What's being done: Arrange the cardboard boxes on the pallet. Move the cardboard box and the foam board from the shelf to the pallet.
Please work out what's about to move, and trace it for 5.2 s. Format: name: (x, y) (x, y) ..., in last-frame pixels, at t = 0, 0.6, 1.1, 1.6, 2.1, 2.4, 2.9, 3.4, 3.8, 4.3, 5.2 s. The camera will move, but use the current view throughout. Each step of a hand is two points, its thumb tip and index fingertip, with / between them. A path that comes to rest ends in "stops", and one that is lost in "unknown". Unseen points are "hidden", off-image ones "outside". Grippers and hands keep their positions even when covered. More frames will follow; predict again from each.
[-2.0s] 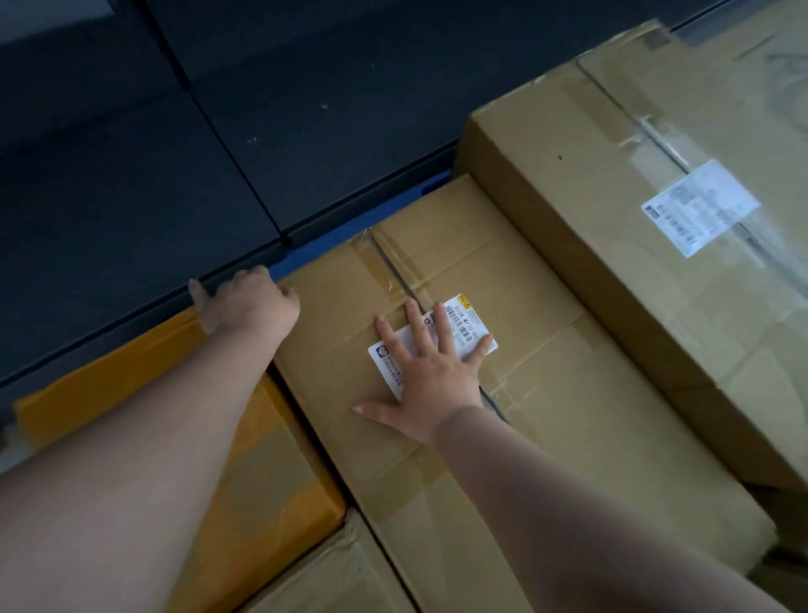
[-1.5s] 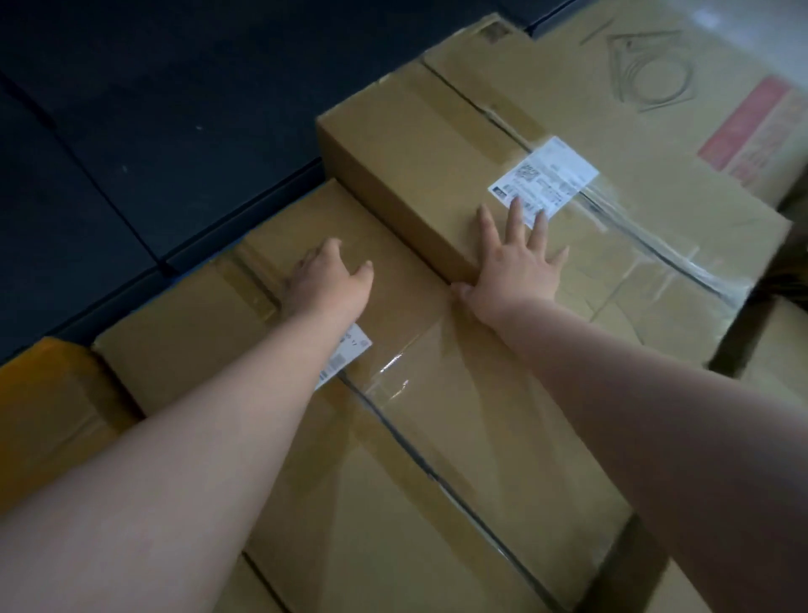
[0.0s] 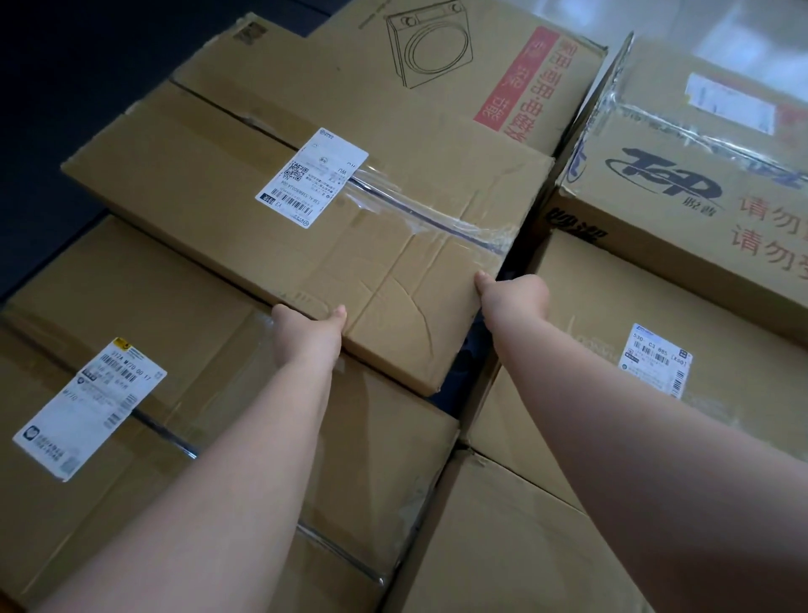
large flat taped cardboard box with label: (316, 196) (315, 200) (337, 206) (326, 215) stops
left hand: (338, 305)/(301, 312) (340, 302)/(317, 309) (369, 345)/(321, 336) unknown
right hand: (478, 267)/(491, 301) (460, 300)/(464, 318) (492, 334)/(495, 350) unknown

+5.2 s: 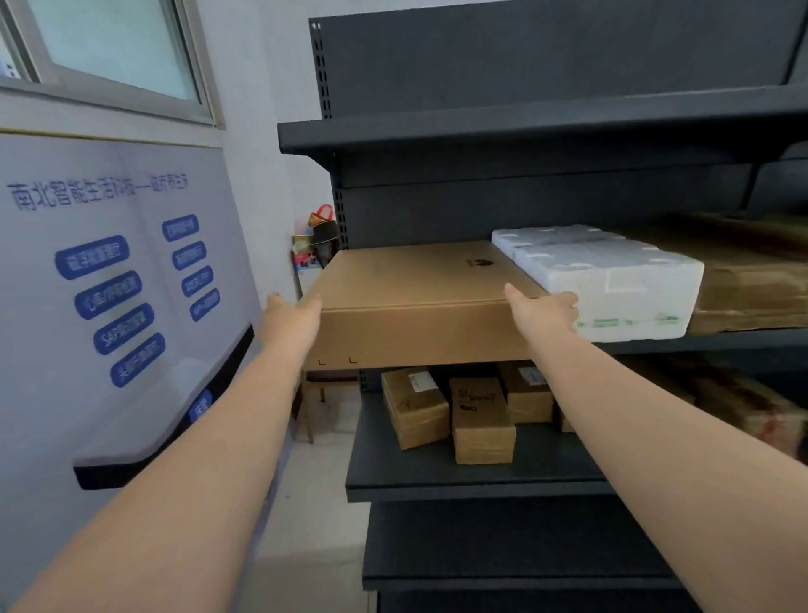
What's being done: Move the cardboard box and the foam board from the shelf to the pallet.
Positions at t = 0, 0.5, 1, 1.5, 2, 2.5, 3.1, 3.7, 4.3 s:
flat Huawei cardboard box: (417, 301) (414, 317) (501, 515) outside outside outside outside outside outside
left hand: (315, 294)/(276, 292) (311, 328)/(280, 342) outside outside outside outside outside outside outside
right hand: (513, 282)/(566, 298) (522, 311)/(563, 320) (770, 574)/(778, 513) outside outside outside outside outside outside

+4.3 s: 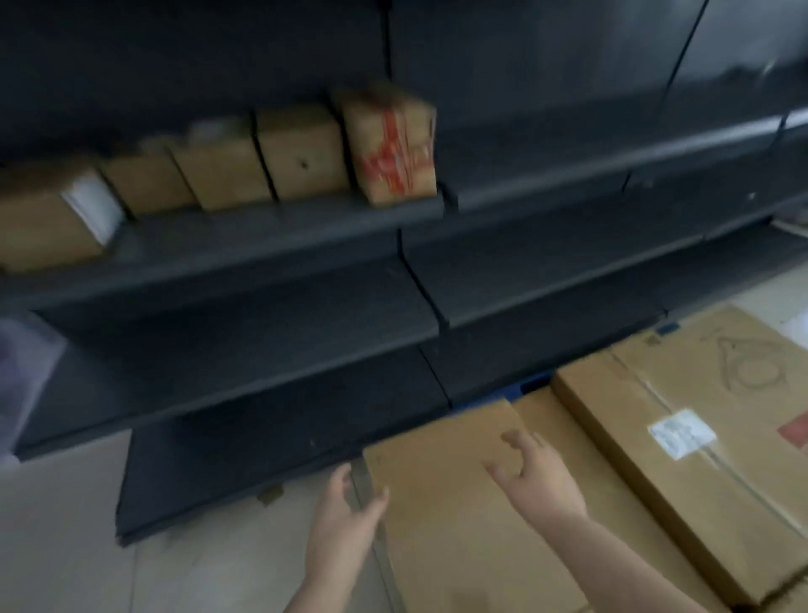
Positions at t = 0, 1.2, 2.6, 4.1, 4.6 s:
white foam box: hidden outside (637, 380) (608, 453) (608, 453)
left hand: (386, 480)/(347, 456) outside (673, 463)/(628, 441) (554, 323)/(544, 313) outside
right hand: (483, 455)/(497, 431) outside (767, 413)/(804, 402) (635, 328)/(638, 323) outside

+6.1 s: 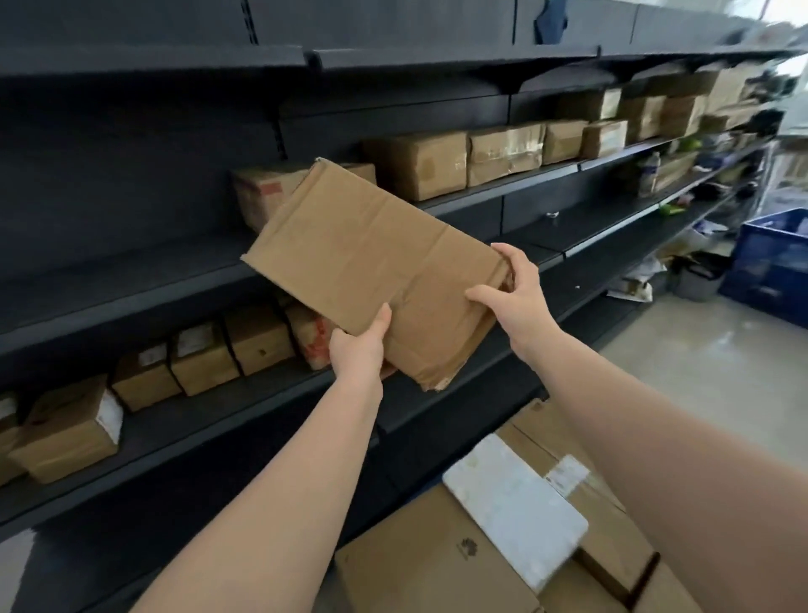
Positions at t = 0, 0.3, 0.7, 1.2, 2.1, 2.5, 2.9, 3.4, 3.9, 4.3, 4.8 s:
white foam box: (514, 508) (514, 508) (514, 508) (514, 508) (514, 508) (514, 508) (514, 503) (512, 495) (504, 493) (501, 495) (500, 498)
worn plain brown cardboard box: (379, 272) (495, 276) (538, 290) (562, 349) (568, 457) stops
left hand: (389, 300)/(363, 314) (500, 321)/(474, 327) (545, 344)/(525, 338) (546, 386)/(534, 377) (527, 436)/(521, 432) (524, 429)/(513, 418) (503, 452)/(491, 444) (491, 452)/(482, 456) (482, 458)/(476, 462) (477, 462)/(468, 469) (472, 473)/(470, 474)
right hand: (467, 287)/(486, 247) (573, 312)/(629, 281) (599, 346)/(651, 343) (580, 395)/(619, 403) (598, 487)/(633, 500) (598, 490)/(630, 499) (579, 494)/(614, 513) (567, 518)/(574, 531) (560, 518)/(563, 528) (559, 526)/(561, 541) (552, 538)/(569, 554)

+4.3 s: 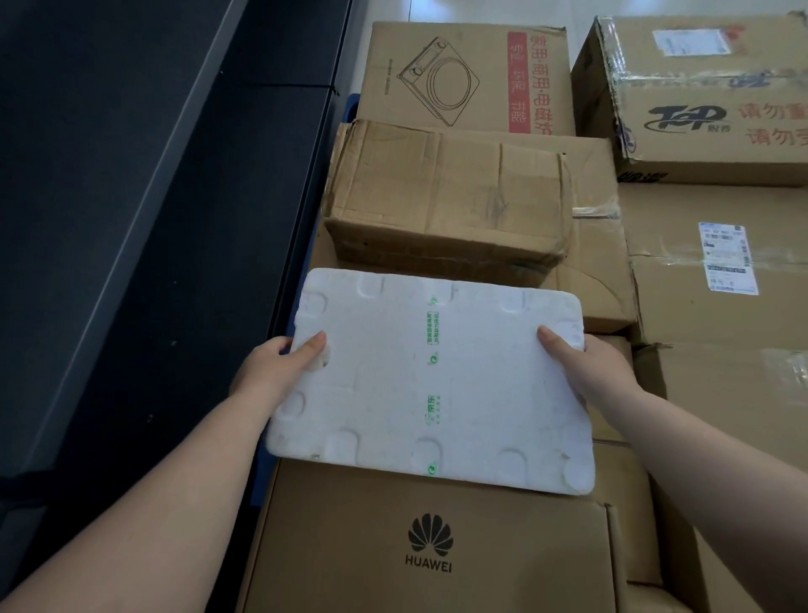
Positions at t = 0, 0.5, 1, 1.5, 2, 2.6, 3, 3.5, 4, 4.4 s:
white foam box: (432, 377) (431, 380) (448, 374) stops
worn plain brown cardboard box: (448, 200) (448, 200) (447, 201) (442, 228) (407, 229) stops
left hand: (324, 331)/(315, 352) (329, 352)/(323, 352) (343, 210)/(307, 205) (319, 243)/(298, 235) unknown
right hand: (540, 325)/(543, 341) (524, 345)/(548, 341) (542, 207)/(570, 221) (534, 235)/(579, 216) unknown

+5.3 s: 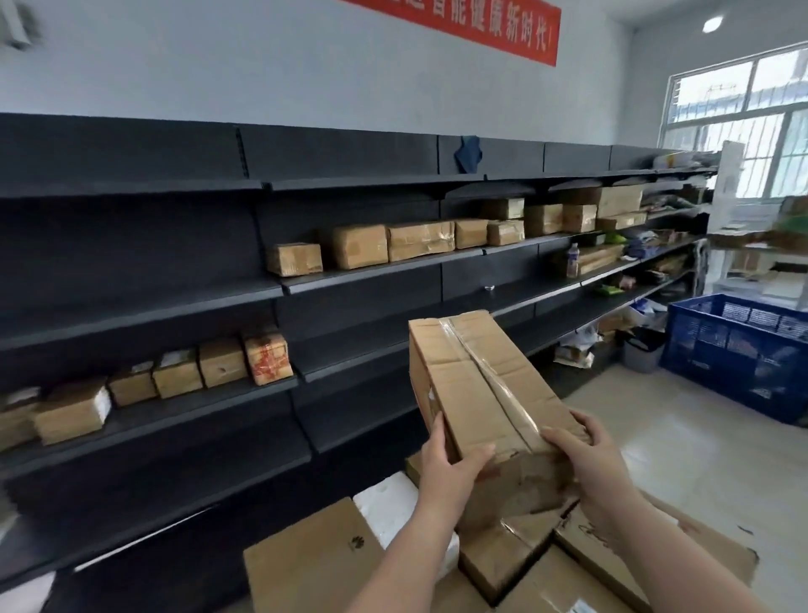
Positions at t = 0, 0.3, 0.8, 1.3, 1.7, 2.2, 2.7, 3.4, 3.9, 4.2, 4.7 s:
cardboard box with red tape marks: (492, 411) (617, 434) (687, 429) (627, 375) (577, 381) (520, 434) (497, 452) (573, 377) hidden hidden hidden
left hand: (502, 446)/(453, 406) (668, 480)/(585, 437) (739, 458)/(661, 431) (661, 391)/(613, 382) (606, 395)/(568, 394) (537, 454)/(511, 452) (511, 485)/(493, 481) (504, 382)/(501, 381) (451, 483)/(431, 485) (318, 522)/(311, 522) outside
right hand: (536, 427)/(554, 407) (694, 453)/(696, 429) (756, 438)/(754, 419) (674, 379)/(668, 368) (610, 392)/(604, 383) (546, 447)/(542, 438) (520, 466)/(514, 452) (513, 350)/(510, 353) (445, 429)/(432, 429) (338, 458)/(328, 452) (49, 552)/(64, 534)

